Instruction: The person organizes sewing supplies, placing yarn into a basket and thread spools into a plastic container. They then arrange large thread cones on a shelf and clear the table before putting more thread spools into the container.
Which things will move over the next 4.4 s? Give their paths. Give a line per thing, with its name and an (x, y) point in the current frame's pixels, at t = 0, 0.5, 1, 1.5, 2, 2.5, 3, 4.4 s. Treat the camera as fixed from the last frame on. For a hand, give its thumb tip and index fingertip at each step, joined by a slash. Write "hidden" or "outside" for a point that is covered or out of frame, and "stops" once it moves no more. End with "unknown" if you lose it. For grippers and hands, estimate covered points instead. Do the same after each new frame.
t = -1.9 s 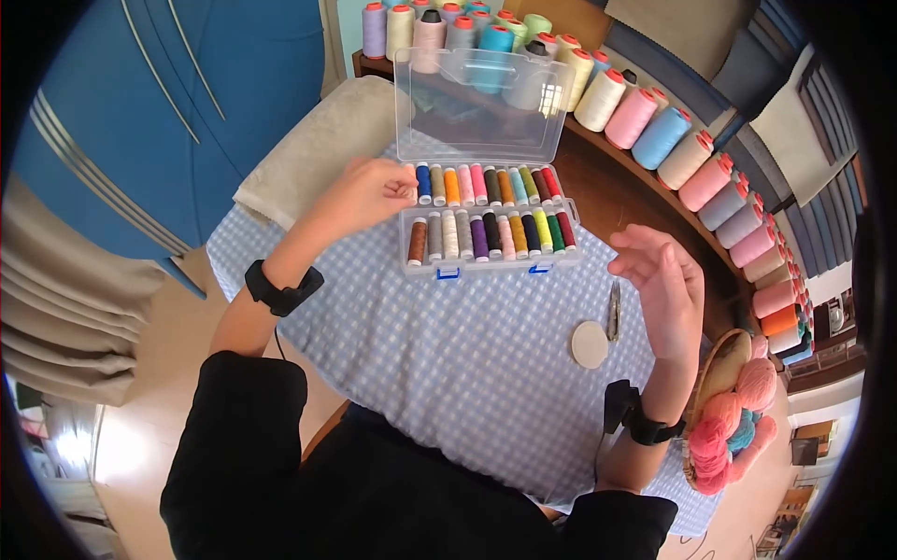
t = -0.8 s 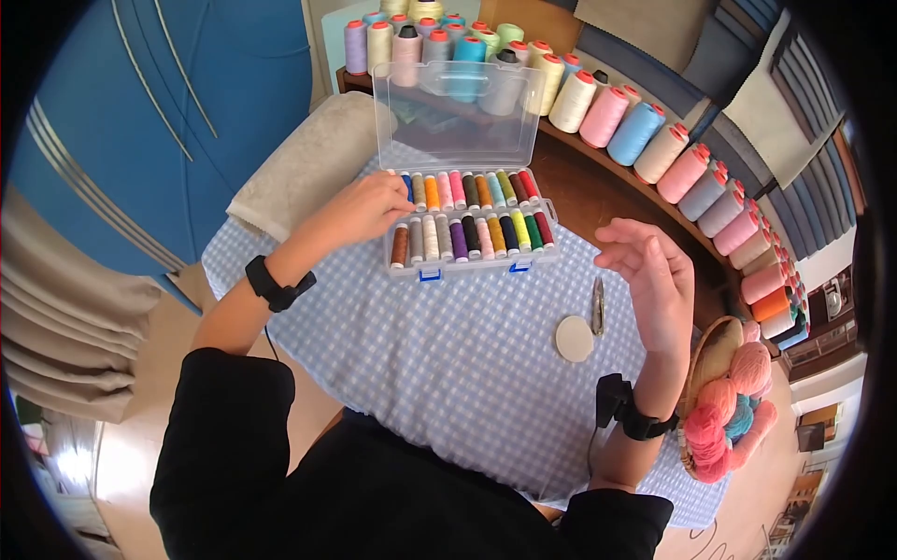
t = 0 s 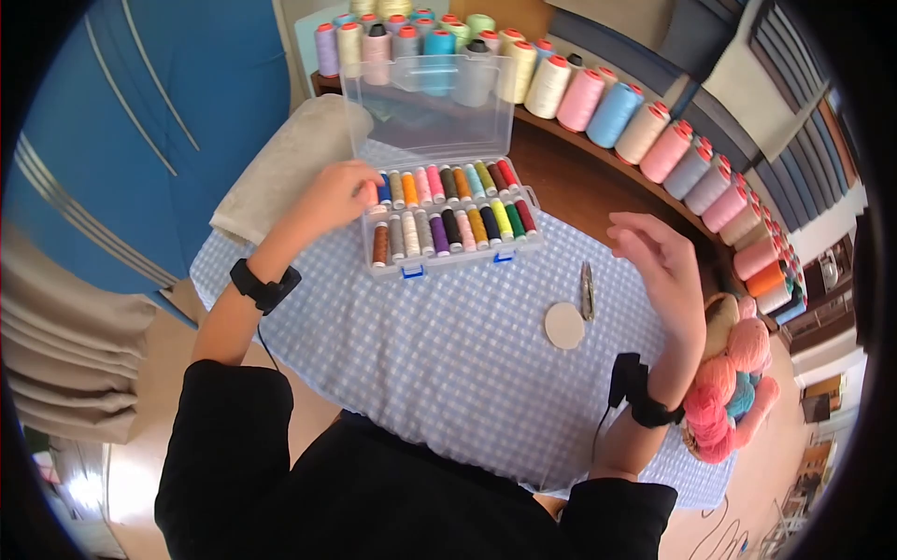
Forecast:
round white disc: (563, 325) (563, 325) (563, 325) (567, 335) (421, 192) (416, 180) stops
metal thread snips: (587, 290) (587, 290) (599, 294) (580, 261) (489, 203) (483, 206) (466, 190) (466, 190)
left hand: (364, 191)/(378, 184) (450, 199)/(459, 186) (530, 310)/(539, 285) (550, 347)/(565, 319) (424, 211)/(417, 171) (360, 81)/(347, 76) (371, 226)/(364, 204) (398, 267)/(409, 257)
right hand: (628, 234)/(618, 219) (589, 282)/(604, 269) (600, 284)/(603, 276) (584, 247)/(584, 252) (512, 194)/(505, 178) (483, 214)/(490, 200) (553, 211)/(560, 193) (488, 267)/(485, 261)

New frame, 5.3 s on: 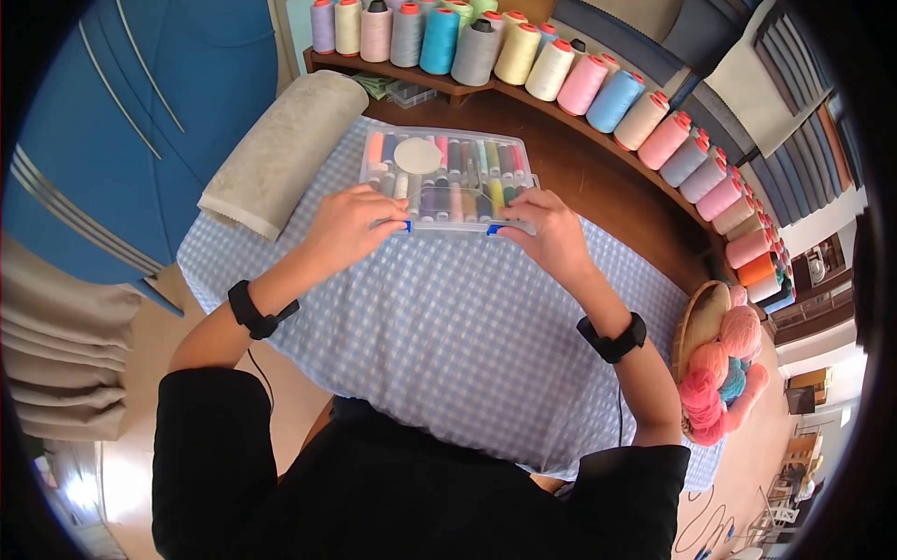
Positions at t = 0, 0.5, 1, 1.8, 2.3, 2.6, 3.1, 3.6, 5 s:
clear plastic box with blue latches: (448, 179) (453, 181) (458, 187) (445, 178) (460, 146) (460, 138) (467, 136) (453, 136) (475, 137)
left hand: (397, 228)/(401, 215) (346, 239)/(334, 194) (380, 185)/(370, 199) (360, 165)/(363, 172) (384, 135)/(387, 146) (379, 126)/(382, 132) (385, 199)/(390, 189) (399, 139)/(377, 150) (417, 176)/(414, 161)
right hand: (506, 235)/(505, 215) (638, 339)/(651, 307) (717, 433)/(726, 424) (732, 388)/(733, 376) (743, 395)/(738, 388) (741, 422)/(731, 415) (741, 422)/(756, 411) (679, 399)/(690, 368) (511, 195)/(509, 174)

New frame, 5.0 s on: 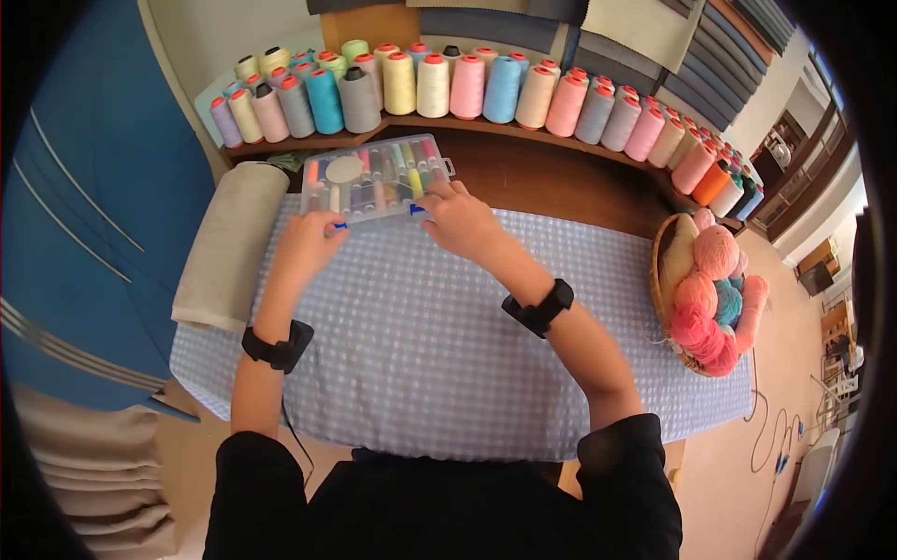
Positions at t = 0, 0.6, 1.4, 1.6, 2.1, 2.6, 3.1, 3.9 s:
clear plastic box with blue latches: (376, 181) (376, 182) (377, 188) (397, 214) (411, 225) (414, 220) (421, 219) (436, 190)
round white disc: (343, 169) (343, 169) (343, 169) (343, 169) (343, 169) (343, 169) (432, 248) hidden
metal thread snips: hidden hidden hidden hidden (433, 206) (413, 196) hidden hidden
left hand: (342, 234)/(335, 221) (344, 230)/(335, 218) (315, 207)/(311, 211) (320, 237)/(314, 223) (343, 199)/(329, 187) (351, 178)/(352, 194) (355, 177)/(361, 182) (367, 139)/(372, 145)
right hand: (429, 220)/(421, 201) (434, 234)/(425, 213) (451, 184)/(449, 182) (487, 206)/(482, 196) (449, 198)/(458, 177) (399, 210)/(417, 185) (424, 281)/(443, 225) (516, 301)/(535, 256)

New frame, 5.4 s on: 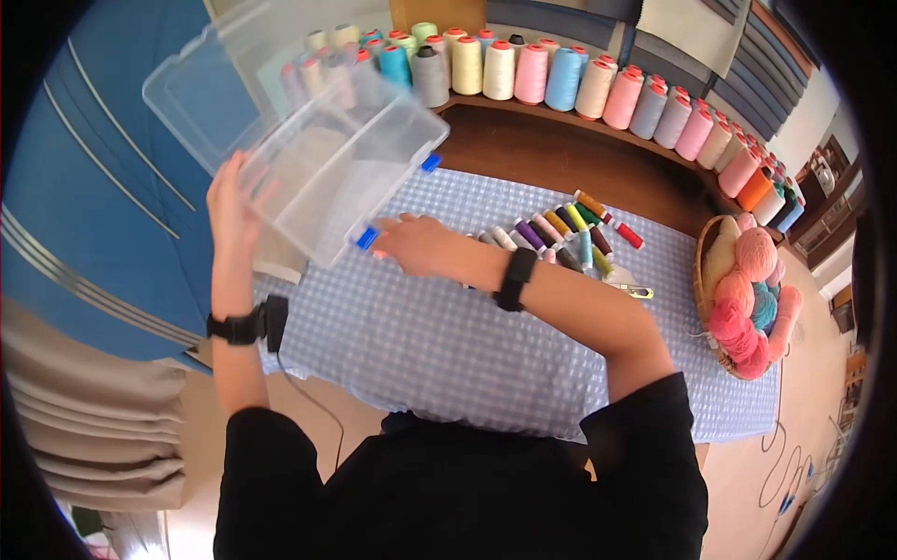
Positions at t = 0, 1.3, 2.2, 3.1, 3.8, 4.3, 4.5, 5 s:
clear plastic box with blue latches: (343, 165) (404, 203) (434, 157) (423, 153) stops
wicker basket: (739, 294) (739, 294) (739, 294) (736, 282) (720, 232) (722, 212) stops
coral pink yarn skein: (739, 340) (739, 340) (739, 340) (739, 340) (588, 207) (572, 189) (544, 197) (544, 197)
left hand: (238, 154)/(246, 149) (319, 176)/(334, 174) (414, 203)/(418, 169) (677, 339)/(727, 274) (576, 236)/(583, 183) (583, 239)/(594, 179) (643, 286)/(678, 209) (616, 290)/(621, 247)
right hand: (404, 255)/(387, 246) (469, 175)/(476, 166) (806, 338)/(816, 332) (789, 322)/(788, 304) (794, 209)/(785, 213) (782, 155)/(782, 163) (772, 148)/(775, 157) (767, 156)/(770, 154)

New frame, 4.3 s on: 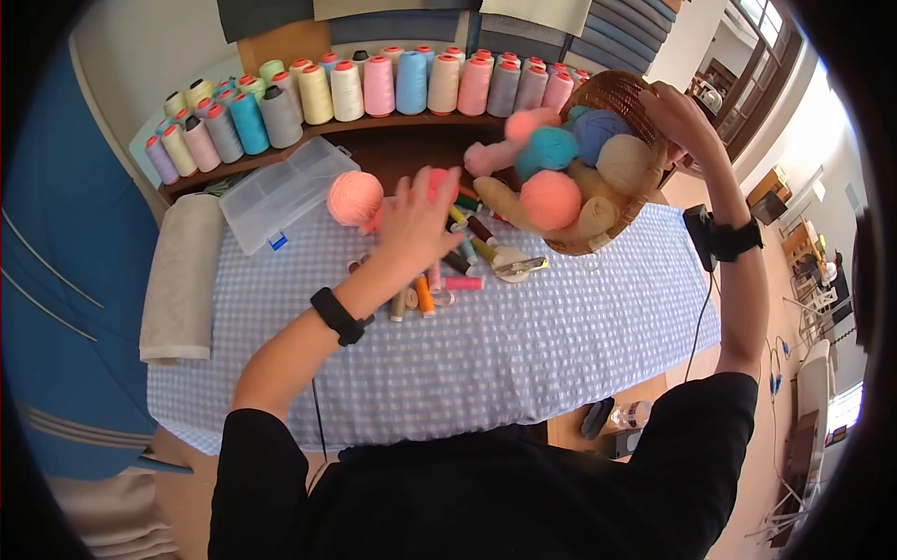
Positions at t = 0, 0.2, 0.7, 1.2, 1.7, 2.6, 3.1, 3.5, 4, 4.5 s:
wicker basket: (596, 164) (592, 165) (594, 167) (597, 152) (594, 165) (659, 181) (649, 157) (635, 139) (682, 224) (657, 251)
bright peach yarn ball: (549, 200) (549, 200) (549, 200) (370, 259) (478, 303) (468, 302) stops
coral pink yarn skein: (436, 189) (407, 205) stops
thick teal yarn skein: (547, 151) (547, 151) (547, 151) (547, 151) (547, 151) (547, 151) (512, 175) (486, 165) (450, 159) (450, 159)
blue yarn ball: (600, 136) (600, 136) (600, 136) (600, 136) (600, 136) (521, 137) (382, 152) stops
golden yellow yarn skein: (591, 182) (591, 182) (591, 182) (591, 182) (591, 182) (591, 182) (591, 182) (591, 182) (523, 256) (507, 248)
left hand: (457, 234)/(452, 173) (529, 260)/(542, 178) (503, 273)/(498, 230) (390, 287)/(375, 233) (477, 331)/(497, 279) (514, 171)/(505, 115) (475, 192)/(470, 154) (478, 184)/(481, 153) (506, 250)/(518, 223) (293, 117)/(273, 96)
right hand: (648, 91)/(651, 99) (635, 88)/(642, 96) (630, 97)/(636, 94) (625, 79)/(626, 68) (634, 114)/(630, 96) (715, 188)/(723, 160) (711, 167)/(720, 133) (709, 147)/(718, 112) (750, 252)/(751, 237) (709, 282)/(705, 275)

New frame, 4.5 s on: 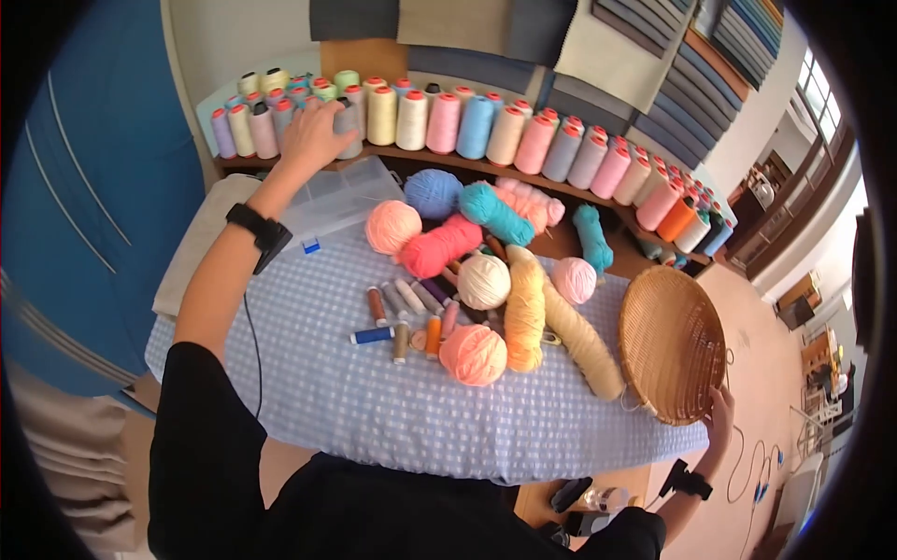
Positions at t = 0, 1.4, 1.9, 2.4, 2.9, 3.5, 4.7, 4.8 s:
teal thread cone: (317, 119) (353, 280) stops
large gray thread cone: (346, 129) (390, 285) stops
pale pink thread cone: (264, 132) (264, 132) (263, 131) (271, 129) (473, 235) (464, 232) stops
gray thread cone with red tip: (289, 129) (289, 129) (286, 129) (300, 132) (528, 223) (543, 244) hidden hidden
cream thread cone: (242, 130) (242, 130) (242, 130) (242, 130) (242, 130) (246, 131) (524, 234) (526, 232)
lavender thread cone: (223, 133) (223, 133) (223, 133) (223, 133) (223, 133) (226, 140) (498, 240) (498, 240)
left hand: (355, 134)/(341, 109) (392, 272)/(379, 235) (293, 126)/(268, 105) (310, 129)/(285, 121) (511, 218)/(480, 209) (252, 117)/(225, 92) (503, 182)/(482, 175) (439, 138)/(424, 123)
right hand: (715, 385)/(714, 377) (583, 216)/(581, 196) (567, 234)/(567, 215) (568, 240)/(569, 221) (523, 248)/(533, 209) (548, 253)/(553, 220) (529, 244)/(536, 216) (527, 246)/(534, 220)

